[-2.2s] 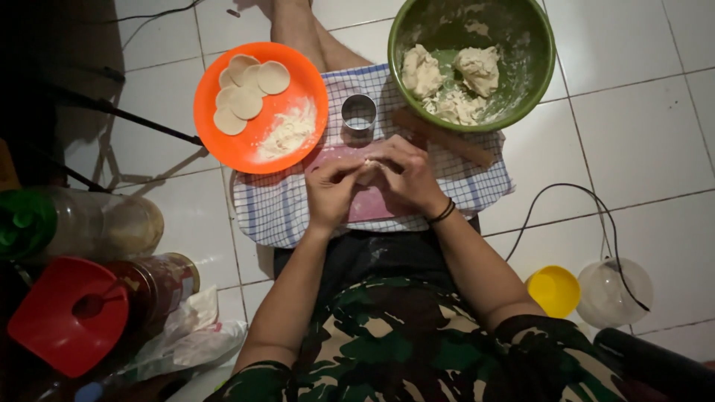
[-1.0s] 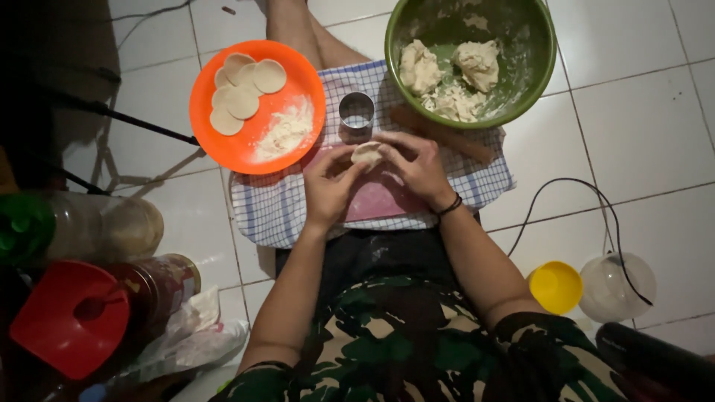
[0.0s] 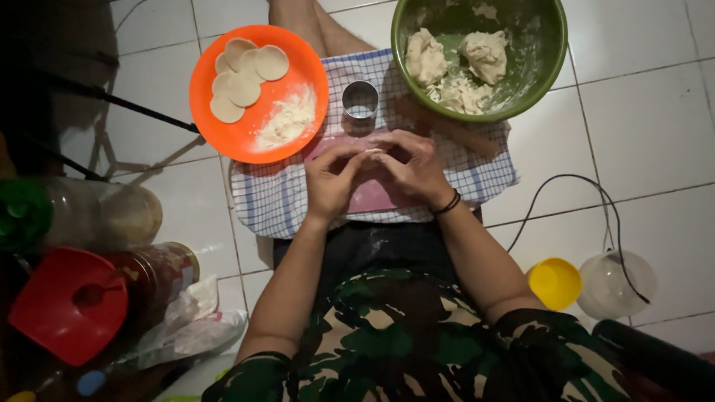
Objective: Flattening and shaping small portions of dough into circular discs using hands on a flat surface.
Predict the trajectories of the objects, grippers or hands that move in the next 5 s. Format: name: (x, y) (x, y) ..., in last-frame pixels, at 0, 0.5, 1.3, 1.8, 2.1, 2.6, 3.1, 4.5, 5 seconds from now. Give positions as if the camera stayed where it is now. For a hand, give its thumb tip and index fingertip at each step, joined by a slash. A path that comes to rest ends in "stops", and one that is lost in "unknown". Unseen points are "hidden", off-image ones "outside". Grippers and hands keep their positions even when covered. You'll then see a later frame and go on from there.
small round dough disc: (372, 156) (369, 149) (369, 165) (357, 157) (361, 151) (368, 147) (365, 152) (366, 157) (360, 160)
left hand: (362, 151)/(358, 144) (366, 149)/(361, 133) (376, 159)/(378, 148) (358, 149)/(360, 129) (355, 151)/(352, 122) (359, 152)/(355, 130) (358, 153)/(353, 141) (363, 154)/(366, 134) (362, 153)/(361, 135)
right hand: (369, 157)/(368, 144) (368, 159)/(373, 122) (371, 168)/(361, 123) (365, 172)/(362, 121) (374, 155)/(378, 109) (377, 150)/(384, 108) (372, 157)/(379, 110) (359, 171)/(359, 125) (355, 174)/(359, 121)

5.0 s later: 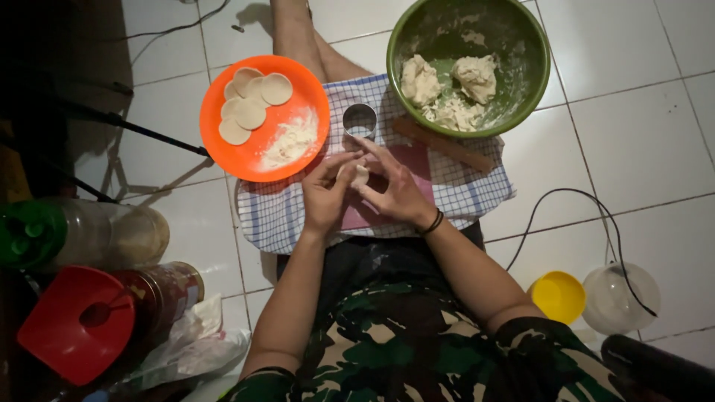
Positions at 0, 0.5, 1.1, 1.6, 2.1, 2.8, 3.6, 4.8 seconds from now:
right hand: (351, 189)/(354, 138) (346, 190)/(355, 136) (355, 176)/(359, 134) (362, 172)/(370, 127) (356, 177)/(361, 134) (358, 178)/(366, 128) (360, 176)/(369, 126) (363, 176)/(369, 132)

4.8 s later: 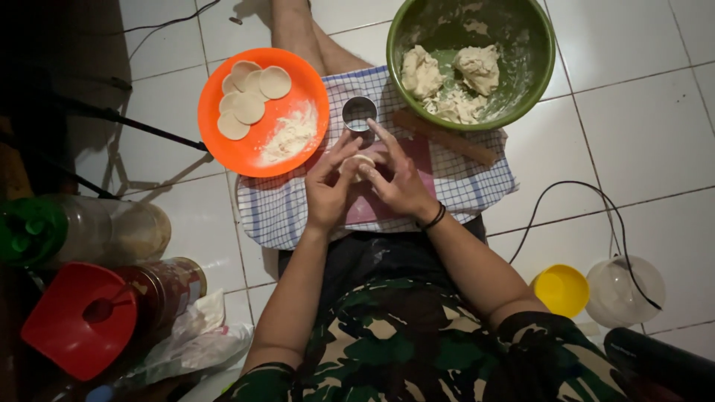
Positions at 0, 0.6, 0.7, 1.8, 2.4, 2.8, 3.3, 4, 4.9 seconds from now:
left hand: (359, 160)/(358, 144) (355, 162)/(356, 145) (358, 161)/(359, 144) (342, 158)/(354, 137) (342, 155)/(355, 147) (349, 159)/(356, 145) (350, 156)/(358, 140) (355, 156)/(359, 142) (340, 156)/(348, 139)
right hand: (363, 170)/(369, 125) (364, 165)/(374, 114) (362, 170)/(368, 120) (359, 164)/(374, 117) (358, 169)/(368, 117) (346, 184)/(356, 129) (356, 175)/(360, 123) stops

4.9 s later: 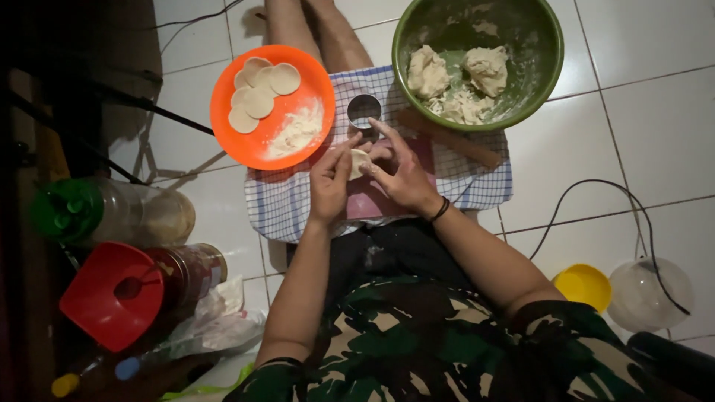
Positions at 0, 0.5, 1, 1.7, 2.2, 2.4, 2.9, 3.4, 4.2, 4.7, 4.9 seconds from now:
left hand: (350, 152)/(359, 136) (359, 157)/(359, 136) (355, 152)/(366, 146) (361, 156)/(359, 146) (348, 150)/(359, 141) (346, 148)/(356, 137) (351, 156)/(355, 137) (360, 156)/(359, 161) (363, 160)/(364, 153) (360, 157)/(362, 156) (365, 162)/(363, 154)
right hand: (362, 170)/(371, 119) (363, 171)/(370, 115) (362, 172)/(365, 117) (363, 167)/(360, 127) (363, 169)/(357, 129) (358, 169)/(357, 128) (362, 167)/(361, 158) (367, 161)/(366, 159) (371, 156)/(369, 157) stops

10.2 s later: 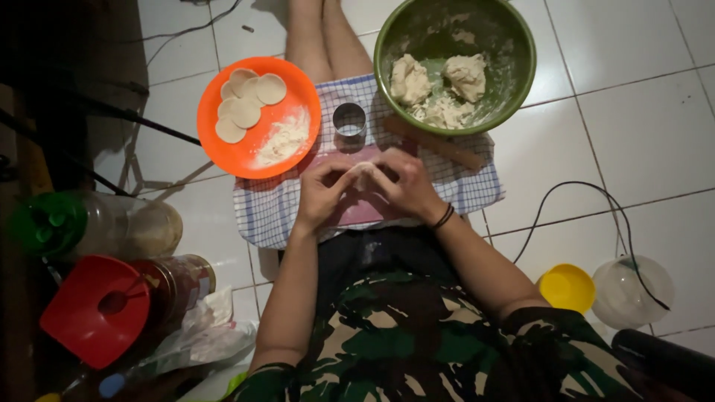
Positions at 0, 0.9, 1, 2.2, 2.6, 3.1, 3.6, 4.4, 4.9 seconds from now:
small round dough disc: (362, 173) (358, 172) (356, 171) (355, 173) (358, 168) (356, 166) (357, 161) stops
left hand: (356, 165)/(352, 161) (356, 167)/(352, 159) (355, 166)/(351, 158) (351, 158)/(346, 147) (354, 165)/(348, 147) (353, 166)/(344, 150) (356, 165)/(346, 142) (359, 165)/(349, 152) (359, 165)/(346, 144)
right hand: (368, 169)/(369, 166) (436, 168)/(431, 163) (436, 170)/(431, 165) (357, 168)/(360, 141) (362, 165)/(364, 162) (363, 180)/(360, 152) (365, 179)/(363, 145) (370, 169)/(365, 148) (369, 167)/(366, 158)

